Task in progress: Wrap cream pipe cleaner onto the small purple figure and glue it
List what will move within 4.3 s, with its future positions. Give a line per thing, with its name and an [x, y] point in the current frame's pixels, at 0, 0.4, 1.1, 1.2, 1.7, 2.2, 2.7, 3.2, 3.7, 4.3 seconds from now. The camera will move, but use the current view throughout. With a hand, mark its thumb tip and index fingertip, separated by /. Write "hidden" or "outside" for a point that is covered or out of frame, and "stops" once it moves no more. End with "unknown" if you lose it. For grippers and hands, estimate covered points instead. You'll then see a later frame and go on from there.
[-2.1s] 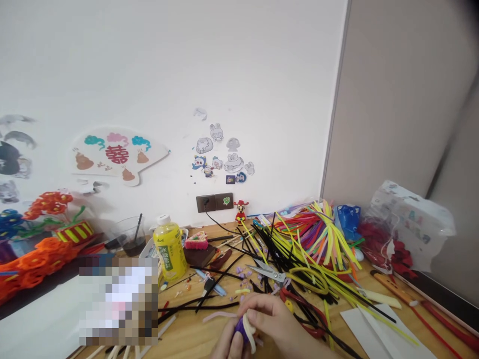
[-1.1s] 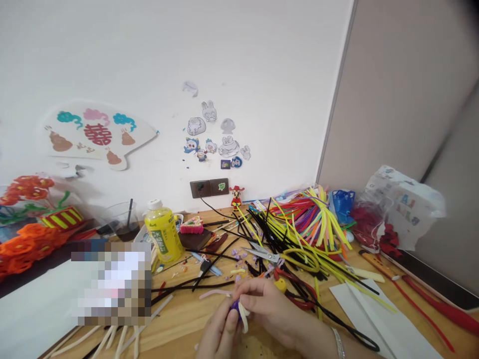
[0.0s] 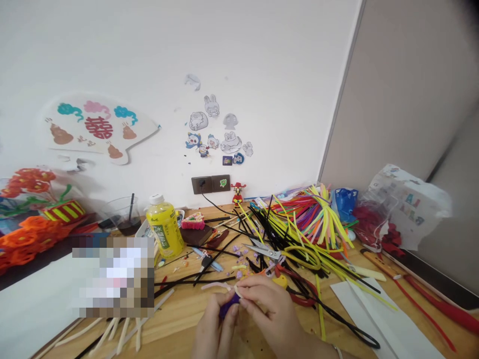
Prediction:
small purple figure with cream pipe cleaner head: [231, 302] [231, 299] [234, 297] [235, 297] [226, 303] [231, 307] [234, 311] [235, 313] [237, 294] [233, 293]
left hand: [235, 306]/[237, 298] [233, 304]/[238, 294] [236, 297]/[237, 287] [238, 296]/[238, 288] [235, 294]/[239, 298] [231, 293]/[232, 304] [235, 295]/[236, 303] [239, 298]/[242, 304] [247, 304]/[240, 284] [240, 300]/[238, 288]
right hand: [243, 298]/[233, 295] [242, 302]/[229, 292] [243, 298]/[231, 289] [245, 300]/[231, 288] [238, 305]/[225, 301] [239, 309]/[226, 303] [237, 311]/[236, 314] [241, 310]/[238, 310] [241, 292]/[240, 285] [241, 294]/[234, 285]

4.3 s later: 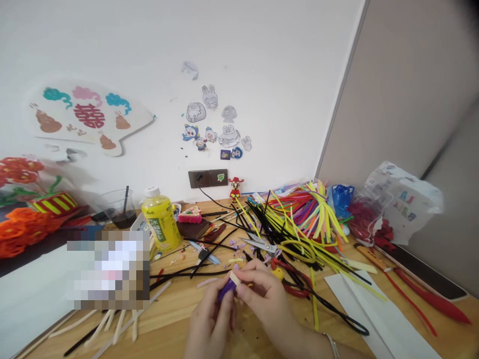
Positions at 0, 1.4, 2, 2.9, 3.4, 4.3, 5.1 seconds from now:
small purple figure with cream pipe cleaner head: [230, 285] [229, 287] [233, 291] [228, 286] [234, 286] [239, 299] [236, 291]
left hand: [237, 291]/[235, 280] [230, 293]/[233, 285] [233, 286]/[234, 298] [228, 288]/[230, 297] [239, 294]/[239, 280] [235, 302]/[242, 325] [231, 293]/[236, 318]
right hand: [237, 286]/[231, 277] [236, 294]/[233, 281] [241, 294]/[229, 277] [235, 292]/[233, 277] [236, 290]/[238, 277] [240, 305]/[230, 284] [239, 286]/[226, 284]

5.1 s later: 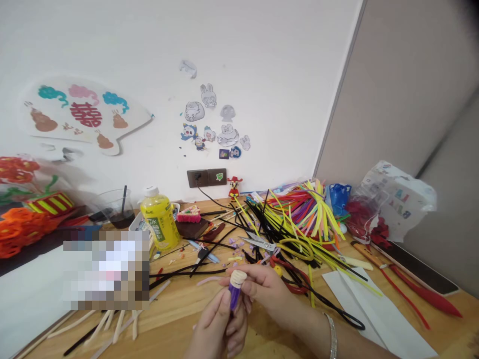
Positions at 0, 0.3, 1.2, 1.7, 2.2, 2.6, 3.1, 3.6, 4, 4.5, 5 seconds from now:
small purple figure with cream pipe cleaner head: [236, 288] [229, 282] [236, 290] [232, 283] [227, 283] [228, 281] [234, 285] [235, 284] [234, 281] [232, 285] [232, 287]
left hand: [231, 291]/[236, 315] [228, 288]/[229, 306] [227, 298]/[233, 325] unknown
right hand: [239, 284]/[226, 282] [237, 281]/[237, 301] [240, 289]/[225, 285] [234, 284]/[230, 295] [236, 282]/[239, 294] [237, 277]/[239, 288] [240, 285]/[240, 284] [232, 289]/[232, 284] [236, 284]/[232, 284] [235, 290]/[232, 288] [234, 291]/[232, 293]

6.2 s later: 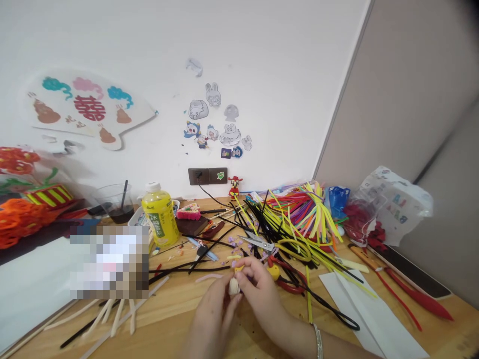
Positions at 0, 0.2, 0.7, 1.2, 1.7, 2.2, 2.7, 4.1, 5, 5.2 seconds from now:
left hand: [238, 294]/[237, 279] [236, 290]/[238, 285] [233, 287]/[238, 286] [233, 288]/[240, 273] [233, 288]/[242, 273] [235, 287]/[241, 283] [235, 290]/[242, 291] [234, 287]/[238, 281] [233, 286]/[235, 276] [235, 285]/[237, 282]
right hand: [236, 272]/[235, 268] [237, 272]/[237, 282] [233, 281]/[237, 283] [232, 282]/[238, 279] [230, 282]/[239, 279] [233, 283]/[239, 282] [233, 286]/[241, 286] [234, 274]/[237, 281] [233, 277]/[236, 281] [234, 280]/[236, 290]

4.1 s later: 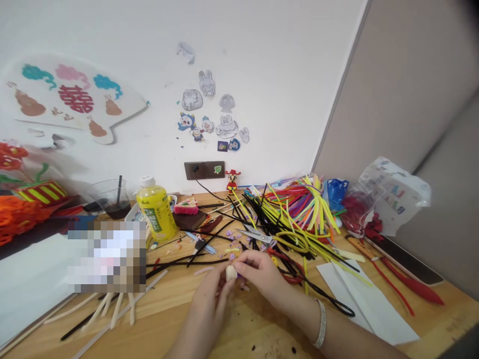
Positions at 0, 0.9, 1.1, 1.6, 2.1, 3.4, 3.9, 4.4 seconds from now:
left hand: [232, 279]/[236, 273] [231, 278]/[233, 269] [233, 277]/[235, 274] [234, 281]/[238, 270] [234, 271]/[234, 274] [236, 273]/[234, 285] stops
right hand: [232, 266]/[234, 273] [230, 270]/[234, 274] [232, 272]/[234, 282] [233, 265]/[237, 267] [234, 281]/[227, 273] [234, 276]/[229, 279] [233, 279]/[226, 280] [234, 283]/[229, 284]

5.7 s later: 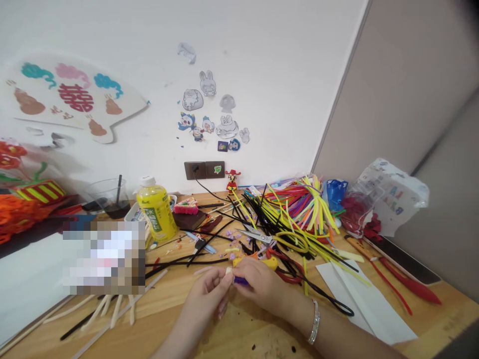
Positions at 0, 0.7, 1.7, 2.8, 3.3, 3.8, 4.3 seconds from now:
small purple figure with cream pipe cleaner head: [236, 278] [236, 274] [237, 263] hidden hidden [98, 248] hidden
long cream pipe cleaner: hidden hidden hidden hidden [135, 243] [117, 239] [252, 249]
left hand: [236, 271]/[233, 285] [236, 272]/[232, 269] [232, 276]/[234, 257] unknown
right hand: [236, 281]/[232, 281] [236, 283]/[229, 275] [239, 266]/[233, 263] [231, 263]/[231, 278] [230, 263]/[232, 276] [231, 263]/[231, 275] [261, 235]/[254, 238]

